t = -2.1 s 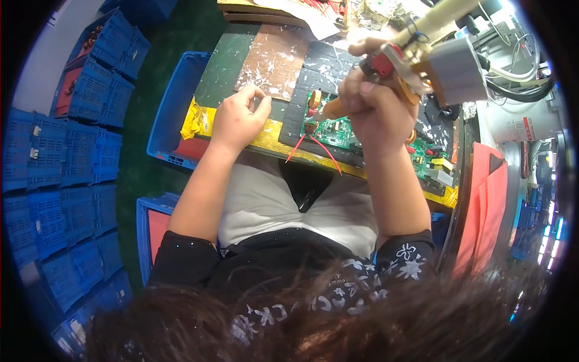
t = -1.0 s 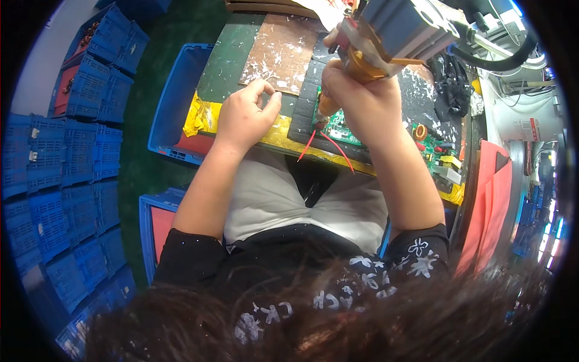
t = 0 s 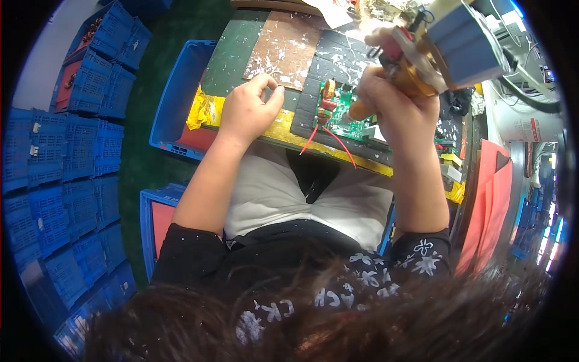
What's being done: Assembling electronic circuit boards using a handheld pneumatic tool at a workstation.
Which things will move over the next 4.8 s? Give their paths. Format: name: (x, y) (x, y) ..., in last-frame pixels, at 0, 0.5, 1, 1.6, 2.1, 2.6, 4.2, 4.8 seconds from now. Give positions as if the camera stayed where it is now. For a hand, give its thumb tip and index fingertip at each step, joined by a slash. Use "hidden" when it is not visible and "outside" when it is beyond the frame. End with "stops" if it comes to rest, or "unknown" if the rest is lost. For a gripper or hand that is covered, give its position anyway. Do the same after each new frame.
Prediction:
pneumatic glue dispenser gun: (423, 65) (424, 84) (431, 86) (437, 81) (432, 72) (443, 80) (448, 56) (438, 39)
right hand: (364, 82)/(368, 37) (378, 87)/(384, 55) (388, 84)/(396, 53) (393, 89)/(400, 51) (388, 76)/(394, 43) (402, 83)/(412, 46) (413, 68)/(417, 30) (408, 54)/(405, 24)

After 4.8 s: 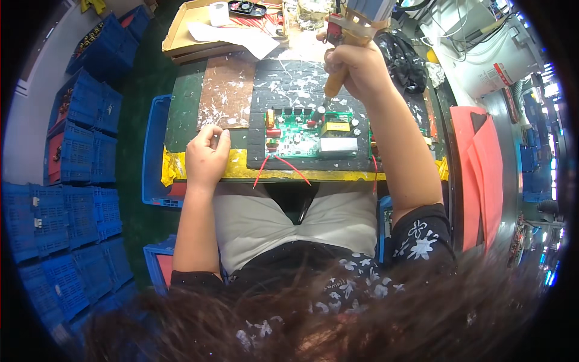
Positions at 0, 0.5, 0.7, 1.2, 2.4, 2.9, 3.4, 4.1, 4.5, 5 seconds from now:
pneumatic glue dispenser gun: (356, 29) (403, 57) (402, 69) (357, 67) (414, 103) (400, 82) (396, 64) hidden hidden outside
green circuit board with red wires: (311, 133) (311, 133) (311, 133) (311, 133) (311, 133) (311, 133) (311, 133) (314, 135) (378, 205) (384, 247)
left hand: (224, 134)/(221, 140) (224, 132)/(220, 139) (220, 133)/(217, 139) (218, 133)/(214, 139) (216, 134)/(212, 142) (217, 135)/(213, 142) (218, 133)/(213, 140) (221, 126)/(218, 135) (206, 121)/(206, 127) (194, 117)/(194, 123)
right hand: (331, 58)/(321, 29) (375, 82)/(365, 35) (370, 93)/(362, 48) (341, 97)/(331, 66) (382, 114)/(382, 78) (376, 98)/(370, 56) (374, 83)/(373, 42) (338, 154)/(332, 125) (397, 234)/(404, 203) (377, 261)/(388, 255)

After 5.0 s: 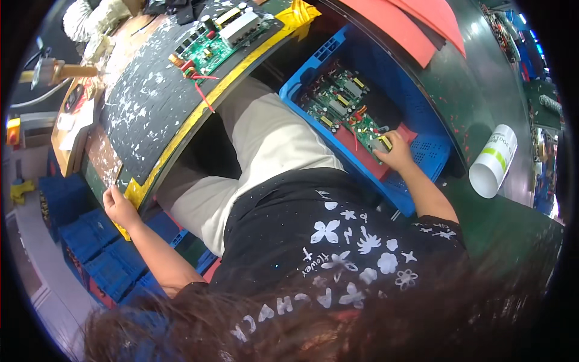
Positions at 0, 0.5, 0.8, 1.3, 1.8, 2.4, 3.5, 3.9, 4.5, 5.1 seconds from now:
pneumatic glue dispenser gun: (56, 71) (56, 71) (56, 71) (56, 71) (56, 71) (56, 71) (64, 97) (71, 90) (69, 88) (79, 74)
green circuit board with red wires: (370, 133) (351, 147) (348, 147) (351, 143) hidden hidden hidden hidden hidden hidden
green circuit board with red wires: (220, 43) (220, 43) (220, 43) (220, 43) (220, 35) (151, 117) stops
left hand: (111, 186)/(116, 188) (111, 188)/(115, 191) (111, 187)/(115, 191) (117, 187)/(122, 191) (123, 182)/(128, 187) stops
right hand: (375, 152)/(382, 137) (358, 167)/(364, 153) (356, 168)/(362, 153) (358, 146)/(361, 140) (254, 34)/(229, 13) (183, 108)/(162, 91) (84, 111)/(70, 106) (89, 110)/(75, 105) (83, 116)/(75, 113) (93, 102)/(80, 92)

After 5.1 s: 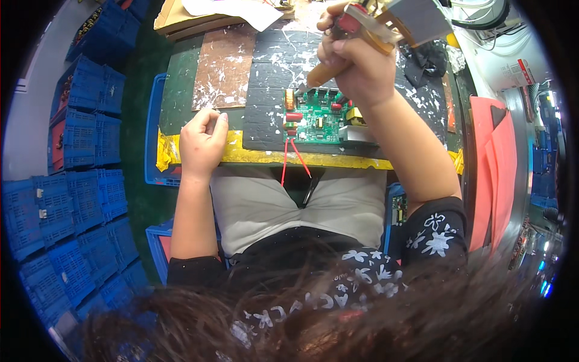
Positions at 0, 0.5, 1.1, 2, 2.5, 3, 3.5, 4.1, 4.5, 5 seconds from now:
pneumatic glue dispenser gun: (382, 27) (381, 21) (403, 66) (415, 81) (414, 91) (416, 96) (422, 116) (409, 104) (400, 80) (392, 62)
right hand: (334, 47)/(328, 14) (343, 46)/(333, 13) (354, 83)/(346, 40) (364, 97)/(356, 47) (358, 110)/(349, 61) (364, 114)/(355, 60) (369, 126)/(378, 70) (358, 115)/(360, 59) (353, 99)/(347, 45) (345, 87)/(334, 32)

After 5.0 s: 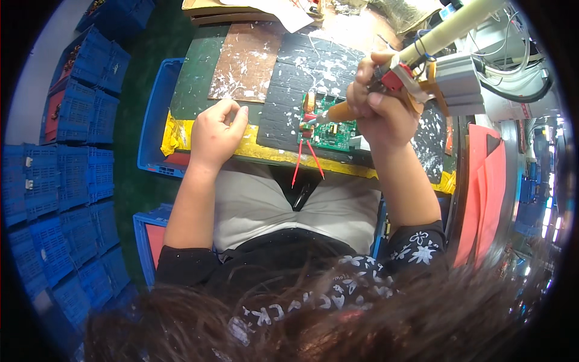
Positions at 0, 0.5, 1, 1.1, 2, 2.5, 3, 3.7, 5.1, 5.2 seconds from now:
pneumatic glue dispenser gun: (421, 87) (432, 100) (378, 71) (359, 65) (318, 55) (335, 62) (417, 111) (426, 103) (424, 90) (432, 95)
right hand: (374, 100)/(372, 50) (384, 111)/(383, 54) (316, 91)/(314, 47) (303, 89)/(300, 46) (280, 89)/(280, 88) (285, 91)/(283, 44) (358, 107)/(365, 76) (375, 107)/(380, 74) (378, 89)/(385, 53) (383, 93)/(388, 56)

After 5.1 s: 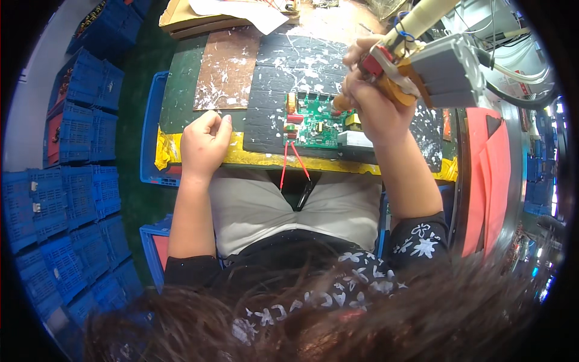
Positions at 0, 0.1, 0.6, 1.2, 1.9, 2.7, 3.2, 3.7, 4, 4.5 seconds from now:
pneumatic glue dispenser gun: (406, 76) (415, 81) (423, 89) (419, 76) (429, 72) (423, 58) (471, 100) (410, 66) (396, 63) (474, 110)
right hand: (356, 81)/(358, 42) (362, 85)/(362, 45) (371, 91)/(376, 45) (373, 84)/(375, 41) (384, 82)/(385, 34) (383, 71)/(379, 27) (425, 104)/(425, 53) (384, 92)/(377, 56) (374, 92)/(365, 60) (427, 114)/(427, 72)

